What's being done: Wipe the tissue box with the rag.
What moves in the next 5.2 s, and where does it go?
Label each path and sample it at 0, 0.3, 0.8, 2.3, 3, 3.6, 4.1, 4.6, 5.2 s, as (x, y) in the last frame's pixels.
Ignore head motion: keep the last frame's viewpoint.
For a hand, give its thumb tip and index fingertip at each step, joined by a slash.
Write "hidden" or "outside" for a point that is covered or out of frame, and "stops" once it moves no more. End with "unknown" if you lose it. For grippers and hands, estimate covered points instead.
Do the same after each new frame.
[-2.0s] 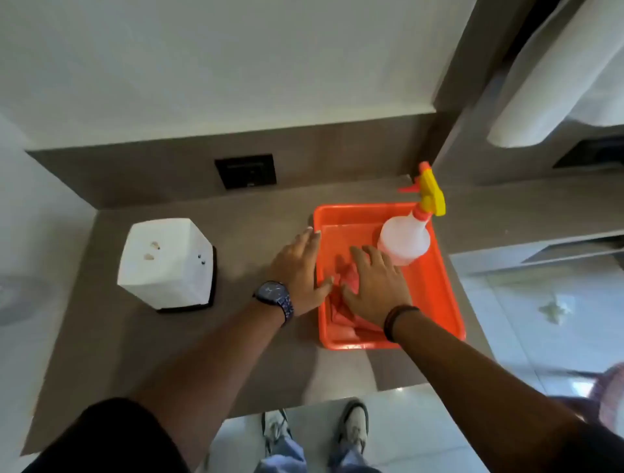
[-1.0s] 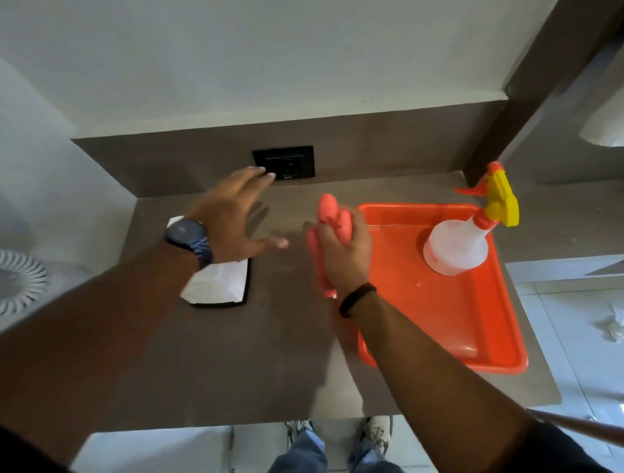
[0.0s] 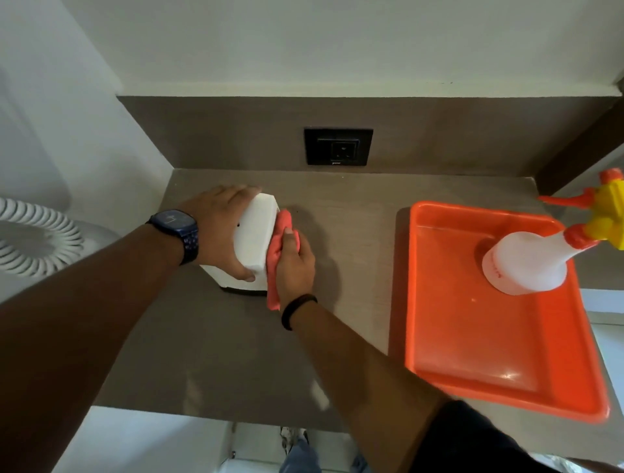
pink-red rag: (278, 256) (274, 243) (274, 260) (274, 233) (279, 237) (304, 253) (263, 220) (270, 230) (275, 232)
white tissue box with black base: (244, 244) (242, 243) (239, 243) (239, 241) (239, 242) (246, 247) (253, 251) stops
left hand: (256, 282)/(259, 192) (255, 281)/(258, 192) (254, 280)/(258, 188) (254, 279)/(257, 193) (256, 280)/(257, 189) (274, 278)/(267, 191) (254, 279)/(250, 192) (257, 278)/(264, 201) (259, 279)/(260, 197)
right hand: (288, 231)/(273, 228) (283, 215)/(276, 211) (284, 236)/(271, 228) (279, 198)/(267, 193) (273, 203)/(272, 208) (312, 216)/(309, 235) (241, 216)/(256, 195) (256, 228)/(264, 207) (266, 226)/(272, 212)

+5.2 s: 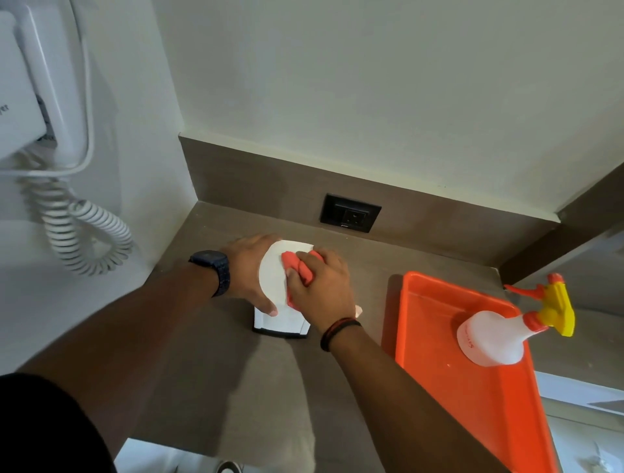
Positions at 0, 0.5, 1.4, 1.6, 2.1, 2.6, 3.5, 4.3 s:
pink-red rag: (300, 274) (294, 266) (361, 285) (368, 290) (340, 315) (310, 276) (307, 287) (308, 279)
white tissue box with black base: (282, 289) (280, 287) (279, 282) (279, 280) (296, 286) (286, 280) (284, 279) (282, 278)
left hand: (281, 313)/(287, 243) (277, 312)/(281, 252) (282, 307)/(291, 221) (283, 302)/(289, 246) (312, 316)/(310, 232) (279, 312)/(299, 243) (283, 310)/(297, 235) (284, 309)/(295, 244)
right hand: (292, 268)/(296, 257) (275, 260)/(278, 252) (368, 266)/(375, 256) (373, 269)/(379, 261) (348, 295)/(349, 294) (324, 245)/(318, 242) (323, 256)/(307, 260) (327, 249)/(310, 252)

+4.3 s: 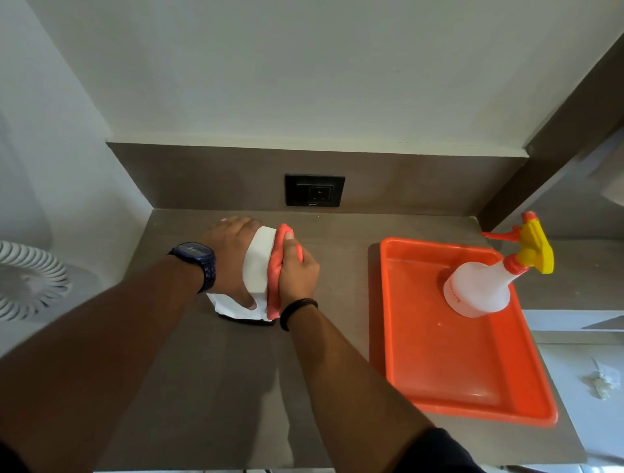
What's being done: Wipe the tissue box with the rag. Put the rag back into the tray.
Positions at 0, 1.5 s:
pink-red rag: (277, 269) (425, 335)
left hand: (257, 306)/(258, 235) (399, 388)/(394, 279)
right hand: (290, 234)/(275, 240) (392, 320)/(401, 292)

